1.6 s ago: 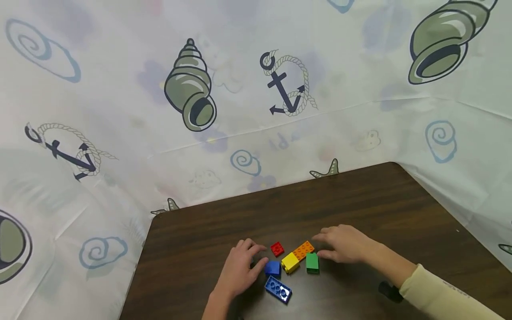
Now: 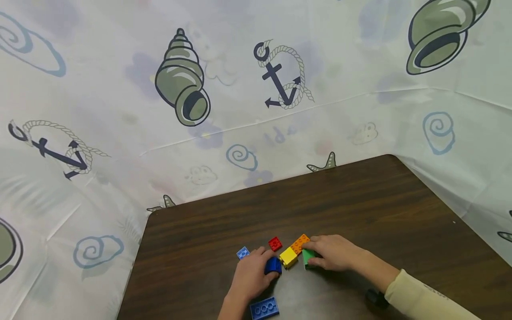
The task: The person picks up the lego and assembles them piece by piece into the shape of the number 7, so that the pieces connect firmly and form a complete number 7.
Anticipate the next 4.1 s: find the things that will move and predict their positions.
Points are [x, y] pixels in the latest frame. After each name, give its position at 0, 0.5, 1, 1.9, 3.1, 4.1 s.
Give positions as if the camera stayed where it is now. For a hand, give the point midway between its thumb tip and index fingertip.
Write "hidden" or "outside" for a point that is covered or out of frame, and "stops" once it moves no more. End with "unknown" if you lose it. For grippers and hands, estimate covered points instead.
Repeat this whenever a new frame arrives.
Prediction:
dark blue square brick: [274, 266] [295, 281] [299, 280] [298, 281] hidden hidden
green square brick: [309, 258] [311, 260] [309, 258] [298, 266] [296, 275] [298, 273]
left hand: [272, 266] [292, 280] [296, 280] [291, 277] stops
right hand: [297, 256] [300, 264] [296, 258] [285, 261] [285, 271] [287, 273]

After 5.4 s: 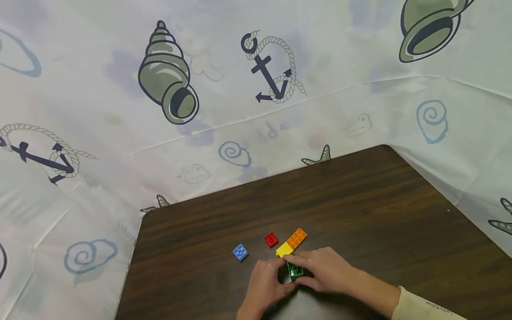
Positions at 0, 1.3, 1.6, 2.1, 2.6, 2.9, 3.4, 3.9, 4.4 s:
yellow square brick: [285, 251] [285, 251] [285, 251] [285, 251] [285, 251] [284, 251] [290, 247] [296, 234] [293, 240]
right hand: [282, 270] [283, 272] [283, 271] [285, 276] [283, 249] [277, 250] [285, 249] [287, 234] [282, 239]

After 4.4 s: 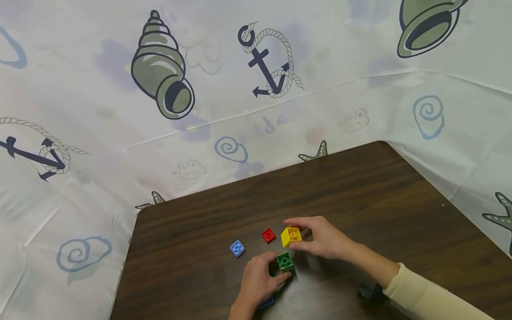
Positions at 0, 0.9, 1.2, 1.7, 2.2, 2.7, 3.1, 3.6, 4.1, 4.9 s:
yellow square brick: [291, 236] [282, 257] [282, 257] [283, 257] [283, 257] [283, 258] [283, 257] [278, 254] hidden hidden
right hand: [280, 235] [271, 257] [271, 257] [272, 258] [272, 259] [273, 261] [273, 259] [265, 258] [268, 258] [264, 255]

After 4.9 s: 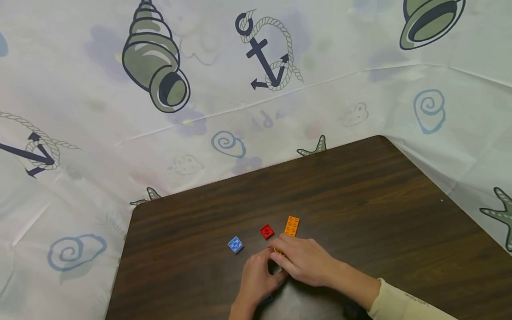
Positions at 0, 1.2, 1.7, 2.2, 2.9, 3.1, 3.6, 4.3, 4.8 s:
dark blue square brick: hidden [295, 245] [281, 251] [279, 250] [279, 251] [279, 251] [279, 252] [281, 256] [281, 259]
orange rectangular plate: [292, 226] [292, 226] [292, 226] [292, 226] [292, 226] [290, 233] [299, 235] [287, 245] [283, 248]
left hand: [280, 261] [271, 253] [280, 255] stops
right hand: [263, 253] [288, 248] [272, 255] [271, 253] [289, 228] [286, 230] [292, 235] [278, 245] [276, 252]

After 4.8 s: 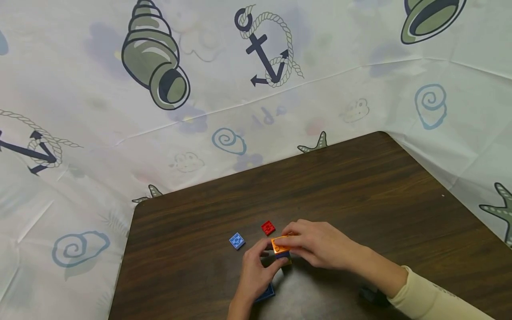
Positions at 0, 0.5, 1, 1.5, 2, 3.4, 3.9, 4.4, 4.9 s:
right hand: [276, 248] [277, 250] [278, 250] [277, 251] [277, 251] [278, 251] [278, 243] [283, 231] [284, 230]

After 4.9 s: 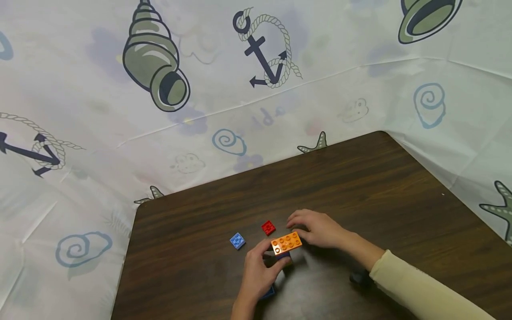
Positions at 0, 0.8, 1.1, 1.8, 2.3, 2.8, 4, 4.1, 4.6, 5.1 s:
red square plate: [269, 228] [269, 228] [267, 228] [272, 236] [276, 235] [280, 235] [300, 232] [301, 231] stops
left hand: [280, 249] [280, 249] [279, 249] [279, 249] [280, 249] [280, 249] [280, 248] [280, 246] [289, 239] [295, 236]
right hand: [284, 230] [265, 236] [265, 237] [269, 240] [275, 240] [275, 239] [291, 234] [292, 234] stops

